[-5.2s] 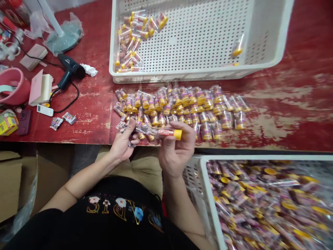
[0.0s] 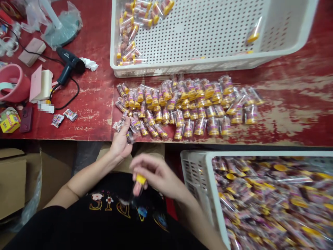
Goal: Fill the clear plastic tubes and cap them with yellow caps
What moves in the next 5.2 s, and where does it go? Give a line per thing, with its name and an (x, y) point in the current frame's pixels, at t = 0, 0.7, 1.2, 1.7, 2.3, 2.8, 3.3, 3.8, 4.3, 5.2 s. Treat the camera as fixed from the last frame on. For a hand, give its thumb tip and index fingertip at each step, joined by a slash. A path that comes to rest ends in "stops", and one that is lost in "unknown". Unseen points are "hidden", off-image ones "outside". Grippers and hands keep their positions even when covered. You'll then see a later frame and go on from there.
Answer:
bunch of printed plastic label sleeves: (123, 129) (121, 129) (126, 130) (122, 130) (128, 131) (134, 136) (139, 134) (135, 133) (120, 117) (116, 123)
clear tube with yellow cap: (138, 187) (150, 144) (164, 153) (158, 137) (150, 137) (154, 137) (162, 132) (241, 96) (237, 99) (230, 105)
clear tube with yellow cap: (254, 31) (254, 31) (254, 31) (254, 31) (254, 31) (254, 31) (254, 31) (254, 31) (217, 61) (149, 116)
left hand: (134, 115)/(133, 123) (133, 118)/(130, 125) (139, 121)/(134, 125) (136, 119)/(129, 126) (148, 128)/(139, 121) (157, 142)/(149, 119) (159, 137)/(149, 116) (141, 124)/(145, 122) (124, 105)/(126, 108) (131, 118)/(124, 122)
right hand: (135, 164)/(129, 165) (153, 159)/(152, 144) (170, 146)/(159, 144) (166, 135)/(158, 130) (160, 151)/(158, 134) (159, 145)/(164, 140) (164, 142)/(167, 139) (233, 109)/(234, 109) unknown

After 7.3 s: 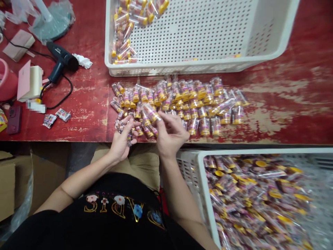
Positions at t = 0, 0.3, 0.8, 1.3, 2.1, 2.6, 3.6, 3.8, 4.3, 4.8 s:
bunch of printed plastic label sleeves: (125, 129) (112, 128) (102, 114) (94, 115) (109, 127) (114, 127) (124, 130) (125, 127) (112, 124) (99, 113)
clear tube with yellow cap: hidden hidden hidden hidden (156, 121) (142, 135) (138, 129) (140, 126) hidden hidden
left hand: (135, 120)/(133, 114) (118, 121)/(118, 114) (106, 102)/(108, 105) (102, 105)/(99, 113) (121, 110)/(118, 119) (130, 119)/(125, 125) (143, 134)/(134, 117) (143, 127)/(136, 116) (117, 116)/(121, 112) (104, 98)/(108, 101)
right hand: (159, 117)/(158, 111) (159, 76)/(155, 70) (138, 59)/(141, 57) unknown

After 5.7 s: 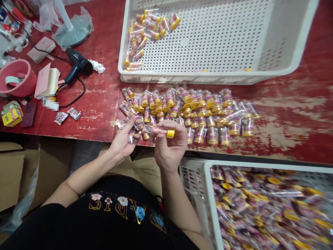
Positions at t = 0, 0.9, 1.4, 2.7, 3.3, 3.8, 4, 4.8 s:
bunch of printed plastic label sleeves: (126, 128) (133, 124) (139, 134) (127, 128) (104, 124) (107, 120) (111, 122) (123, 128)
clear tube with yellow cap: (161, 132) (150, 138) (153, 132) (139, 123) hidden hidden hidden hidden
clear tube with yellow cap: hidden hidden hidden hidden (133, 62) (127, 113) (135, 120) (146, 137)
left hand: (140, 114)/(137, 120) (151, 126)/(142, 125) (160, 140)/(151, 126) (137, 123)/(134, 115) (107, 114)/(108, 116) (112, 107)/(114, 109) (121, 113)/(119, 117) (134, 120)/(132, 123)
right hand: (159, 136)/(160, 127) (153, 150)/(158, 137) (158, 141)/(160, 138) (145, 126)/(143, 125) (129, 65)/(132, 68) (118, 111)/(121, 110) (124, 116)/(126, 120) (144, 125)/(142, 132)

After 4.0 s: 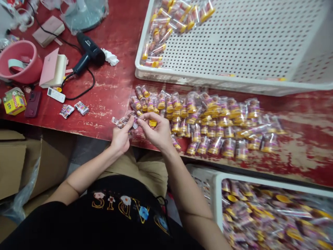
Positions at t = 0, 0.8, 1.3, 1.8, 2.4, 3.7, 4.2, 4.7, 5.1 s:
bunch of printed plastic label sleeves: (123, 122) (138, 131) (141, 131) (146, 136) (130, 134) (123, 125) (134, 127) (138, 127) (135, 126)
clear tube with yellow cap: (151, 124) (163, 144) (182, 144) (164, 139) (149, 133) hidden hidden hidden hidden
clear tube with yellow cap: hidden hidden hidden hidden hidden (150, 125) (180, 140) (173, 141) (176, 140)
left hand: (137, 114)/(133, 117) (151, 123)/(147, 126) (157, 123)/(152, 127) (170, 141)/(158, 124) (144, 133)/(140, 124) (132, 115)/(130, 115) (143, 121)/(144, 120) (154, 129)/(150, 123) (145, 121)/(144, 121)
right hand: (140, 117)/(141, 121) (163, 131)/(158, 137) (181, 145)/(184, 140) (166, 150)/(176, 142) (156, 140)/(157, 134) (141, 117)/(141, 124) (180, 142)/(182, 129) (158, 133)/(159, 135) (176, 137)/(171, 124)

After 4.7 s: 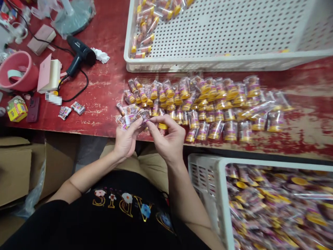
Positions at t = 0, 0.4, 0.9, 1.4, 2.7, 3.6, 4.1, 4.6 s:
bunch of printed plastic label sleeves: (129, 119) (127, 118) (130, 120) (125, 121) (119, 123) (103, 110) (115, 110) (122, 113)
clear tube with yellow cap: (161, 127) (165, 127) (160, 133) (151, 130) (134, 121) (150, 78) stops
clear tube with yellow cap: hidden hidden hidden hidden hidden (140, 34) (144, 107) (158, 114)
left hand: (144, 118)/(140, 113) (136, 113)/(135, 112) (141, 116)/(141, 113) (143, 117)/(141, 114) (134, 123)/(134, 118) (108, 104)/(106, 105) (127, 108)/(124, 108) (134, 107)/(132, 108)
right hand: (148, 122)/(150, 124) (165, 124)/(161, 112) (158, 140)/(167, 132) (159, 142)/(161, 133) (142, 129)/(141, 127) (131, 24)/(138, 42) (126, 111)/(130, 112) (150, 117)/(152, 105)

